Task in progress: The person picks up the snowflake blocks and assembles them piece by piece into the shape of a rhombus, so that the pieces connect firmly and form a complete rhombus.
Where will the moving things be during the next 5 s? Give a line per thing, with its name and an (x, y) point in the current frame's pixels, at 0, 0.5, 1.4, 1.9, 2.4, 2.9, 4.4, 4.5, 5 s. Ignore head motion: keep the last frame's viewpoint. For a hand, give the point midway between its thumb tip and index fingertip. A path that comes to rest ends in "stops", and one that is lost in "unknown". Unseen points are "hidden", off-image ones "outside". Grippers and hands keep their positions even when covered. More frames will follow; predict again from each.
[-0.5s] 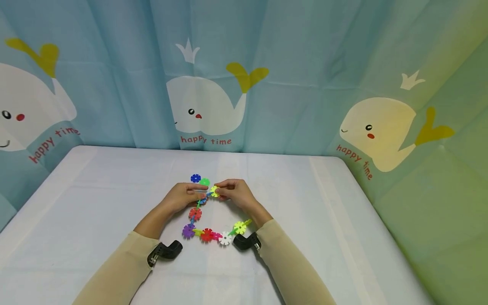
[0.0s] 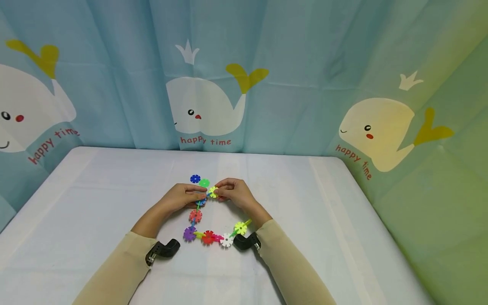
yellow snowflake block: (213, 192) (204, 192) (198, 194) (199, 195) (198, 194) (199, 193) (208, 194) stops
green snowflake block: (204, 183) (204, 183) (204, 183) (204, 184) (206, 183) (218, 187) stops
left hand: (216, 193) (211, 190) (205, 192) (205, 193) (205, 192) (206, 192) (215, 194) stops
right hand: (224, 190) (215, 189) (215, 182) (215, 184) (219, 183) (229, 186) (229, 189) stops

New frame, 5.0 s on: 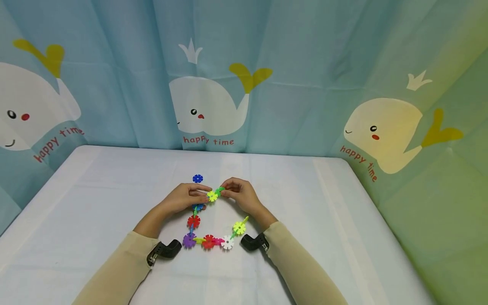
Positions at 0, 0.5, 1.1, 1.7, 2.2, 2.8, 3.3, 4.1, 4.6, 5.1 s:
multicolored snowflake block chain: (209, 241) (208, 242) (205, 243) (205, 241) (204, 243) (198, 247) (196, 248) (194, 248) (193, 249) (205, 247)
yellow snowflake block: (212, 196) (212, 195) (213, 195) (210, 193) (203, 195) (192, 201) (191, 200) (191, 201) (192, 199) (195, 196)
green snowflake block: (219, 191) (219, 190) (218, 191) (217, 189) (209, 190) (199, 195) (197, 195) (197, 195) (198, 194) (200, 190)
dark blue snowflake block: (197, 179) (197, 179) (197, 179) (197, 179) (197, 179) (197, 179) (197, 179) (201, 179) (213, 182) (231, 184)
left hand: (219, 195) (222, 196) (222, 196) (221, 193) (212, 193) (202, 198) (199, 198) (199, 198) (200, 198) (204, 196)
right hand: (231, 191) (231, 190) (229, 193) (229, 188) (233, 182) (221, 175) (210, 178) (212, 180) (224, 181) (241, 183)

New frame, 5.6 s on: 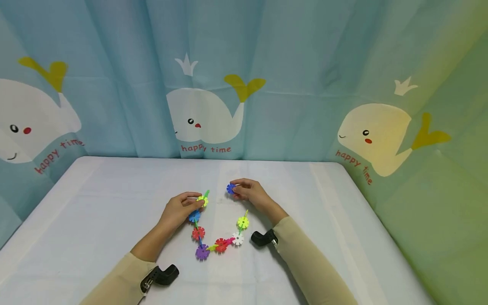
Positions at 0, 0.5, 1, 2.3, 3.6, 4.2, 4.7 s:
multicolored snowflake block chain: (220, 246) (220, 246) (217, 246) (215, 248) (216, 247) (219, 244) (231, 231)
green snowflake block: (207, 194) (215, 196) (216, 195) (214, 197) (213, 197) (213, 196) (210, 193)
dark blue snowflake block: (231, 189) (227, 189) (223, 190) (219, 194) (218, 192) (217, 190) (213, 187)
left hand: (212, 198) (222, 197) (223, 197) (223, 195) (222, 196) (221, 196) (218, 193)
right hand: (241, 187) (237, 187) (233, 187) (230, 191) (253, 222) (252, 219) (251, 200)

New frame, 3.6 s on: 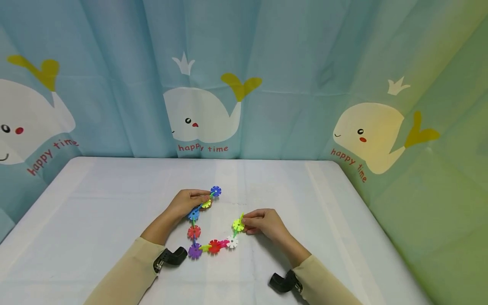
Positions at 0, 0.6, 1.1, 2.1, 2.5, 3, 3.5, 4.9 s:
multicolored snowflake block chain: (214, 247) (218, 243) (229, 230) stops
right hand: (251, 220) (250, 217) (249, 199) (241, 195) (239, 196) (239, 197) (237, 197) (235, 195)

